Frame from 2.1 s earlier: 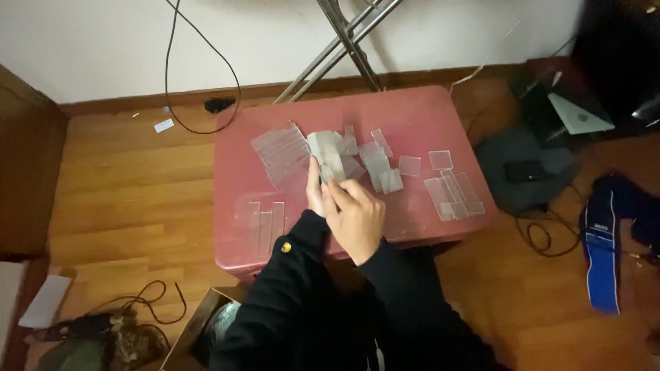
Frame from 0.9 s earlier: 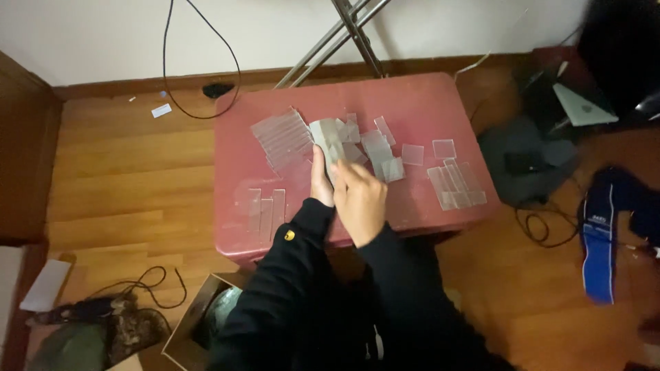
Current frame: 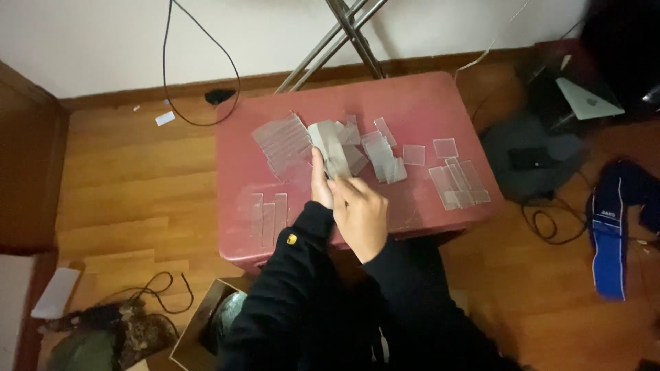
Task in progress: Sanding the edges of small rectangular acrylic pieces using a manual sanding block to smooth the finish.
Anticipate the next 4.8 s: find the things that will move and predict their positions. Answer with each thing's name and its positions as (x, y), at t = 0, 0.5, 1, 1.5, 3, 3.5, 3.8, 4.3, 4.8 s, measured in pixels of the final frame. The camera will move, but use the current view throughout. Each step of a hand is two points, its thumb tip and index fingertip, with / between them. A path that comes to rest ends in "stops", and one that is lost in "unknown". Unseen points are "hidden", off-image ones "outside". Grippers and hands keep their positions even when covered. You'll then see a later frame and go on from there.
grey rectangular sanding block: (333, 155) (337, 158) (331, 161) (332, 154) (348, 185) (352, 187) (351, 189) (350, 192) (354, 187)
clear acrylic strip: (334, 173) (341, 160) (333, 176) (340, 170) (357, 186) (358, 184) (353, 197) (352, 198) (372, 177)
left hand: (315, 150)/(333, 149) (319, 150)/(333, 149) (315, 152)/(328, 150) (321, 140)/(323, 141) (349, 157)/(362, 175) (356, 160)/(364, 168) (358, 159)/(365, 168) (360, 161)/(369, 176) (354, 156)/(364, 180)
right hand: (333, 185)/(330, 179) (337, 171)/(337, 166) (333, 187)/(332, 180) (336, 180)/(338, 172) (360, 201)/(345, 191) (356, 203)/(345, 189) (355, 211)/(341, 199) (351, 211)/(339, 198) (371, 190)/(358, 177)

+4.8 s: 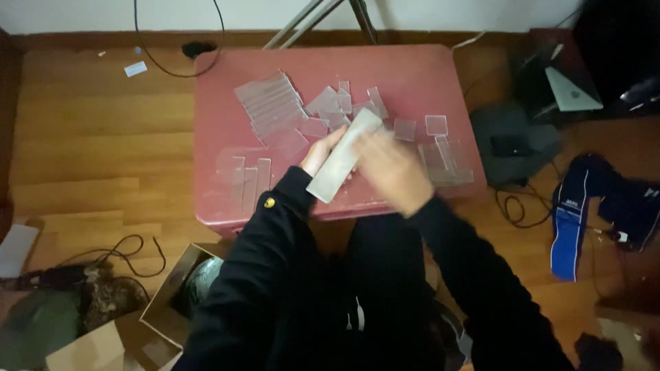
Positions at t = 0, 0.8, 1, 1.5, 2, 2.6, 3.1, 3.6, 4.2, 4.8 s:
clear acrylic strip: (365, 144) (344, 190) (354, 167) (359, 153) (343, 166) (347, 166) (362, 147) (342, 172) (400, 142) (376, 183)
left hand: (347, 123)/(356, 149) (337, 117)/(350, 142) (342, 117)/(354, 136) (341, 118)/(351, 143) (342, 124)/(351, 141) (338, 126)/(349, 139) (339, 123)/(351, 148) (342, 125)/(351, 140) (337, 120)/(353, 148) (343, 115)/(353, 145)
right hand: (363, 158)/(351, 144) (348, 192)/(341, 190) (355, 173)/(346, 165) (361, 168)/(348, 154) (346, 185)/(330, 171) (349, 182)/(333, 171) (364, 165)/(350, 150) (344, 188)/(330, 177) (403, 151)/(399, 133) (389, 169)/(359, 160)

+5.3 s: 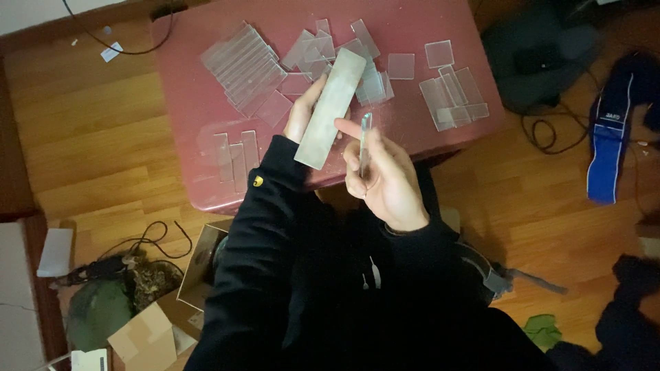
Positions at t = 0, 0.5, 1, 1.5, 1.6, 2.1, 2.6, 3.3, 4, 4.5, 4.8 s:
clear acrylic strip: (365, 150) (365, 155) (359, 162) (353, 154) (354, 152) (351, 162) (358, 164) (357, 167) (323, 147) (345, 110) (333, 128)
left hand: (321, 69)/(343, 99) (322, 73)/(346, 100) (318, 68)/(345, 103) (325, 71)/(340, 99) (328, 70)/(341, 96) (319, 70)/(342, 102) (323, 70)/(342, 105) (321, 64)/(342, 104) (337, 81)/(344, 98) (331, 77)/(345, 109) (332, 79)/(347, 96)
right hand: (374, 130)/(340, 123) (401, 114)/(348, 137) (387, 122)/(337, 147) (364, 133)/(332, 113) (362, 135)/(336, 110) (352, 154)/(335, 126) (363, 137)/(347, 140) (350, 146)/(336, 128) (320, 159)/(301, 148) (342, 128)/(326, 118) (333, 144)/(317, 133)

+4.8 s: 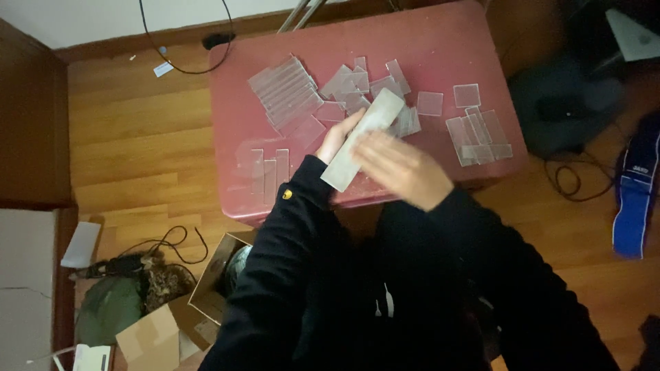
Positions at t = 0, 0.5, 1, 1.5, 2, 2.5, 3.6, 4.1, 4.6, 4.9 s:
clear acrylic strip: (366, 149) (371, 140) (365, 149) (368, 148) (359, 166) (374, 142) (375, 165) (363, 158) (381, 134) (376, 138)
left hand: (366, 105)/(377, 122) (364, 105)/(377, 128) (364, 108)/(378, 127) (367, 108)/(380, 130) (365, 111)/(378, 130) (364, 112)/(378, 132) (367, 107)/(376, 127) (366, 112)/(376, 128) (361, 112)/(378, 139) (362, 111)/(375, 132)
right hand: (364, 163)/(350, 152) (367, 159)/(354, 148) (367, 166)/(352, 155) (367, 165)/(351, 155) (359, 180)/(343, 172) (374, 158)/(358, 146) (383, 163)/(371, 155) (361, 172)/(349, 163) (381, 148)/(368, 132) (376, 156)/(360, 141)

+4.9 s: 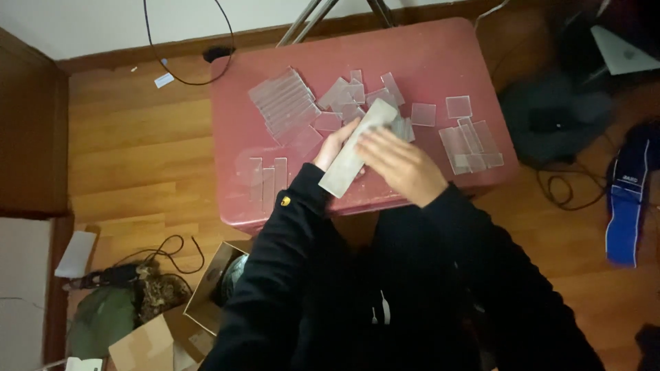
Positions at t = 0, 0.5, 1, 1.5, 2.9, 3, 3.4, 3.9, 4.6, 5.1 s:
clear acrylic strip: (370, 143) (360, 158) (364, 154) (369, 141) (380, 137) (361, 165) (360, 164) (409, 122) (417, 130) (421, 173)
left hand: (356, 118)/(369, 139) (359, 122)/(372, 137) (358, 121)/(370, 135) (358, 117)/(370, 140) (358, 121)/(372, 142) (362, 121)/(374, 135) (363, 121)/(374, 137) (362, 115)/(380, 140) (344, 102)/(373, 123) (367, 122)/(347, 116)
right hand: (370, 160)/(354, 146) (363, 172)/(346, 166) (366, 168)/(351, 158) (369, 155)/(356, 145) (379, 154)/(364, 142) (364, 180)/(349, 172) (363, 179)/(348, 172) (413, 123)/(402, 115) (422, 132)/(410, 124) (430, 164)/(411, 167)

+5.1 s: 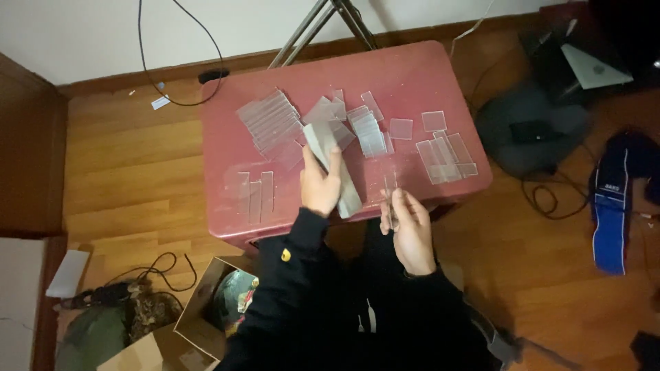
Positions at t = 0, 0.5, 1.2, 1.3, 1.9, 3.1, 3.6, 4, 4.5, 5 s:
grey rectangular sanding block: (333, 169) (334, 191) (342, 202) stops
clear acrylic strip: (391, 198) (416, 202) (423, 198) (408, 206) (363, 278) (365, 287) (361, 297) (354, 291) (355, 296) (355, 297)
left hand: (339, 150)/(322, 144) (340, 186)/(323, 185) (336, 227)/(345, 212) (350, 235)/(344, 214) (343, 292)/(340, 275) (356, 310)/(350, 305) (351, 306)/(345, 296) (340, 293)/(335, 280) stops
right hand: (398, 189)/(381, 192) (416, 196)/(404, 193) (414, 210)/(431, 184) (400, 219)/(411, 190) (395, 281)/(386, 261) (368, 290)/(405, 232) (357, 284)/(378, 269) (355, 310)/(348, 300) (354, 311)/(353, 307) (358, 310)/(356, 308)

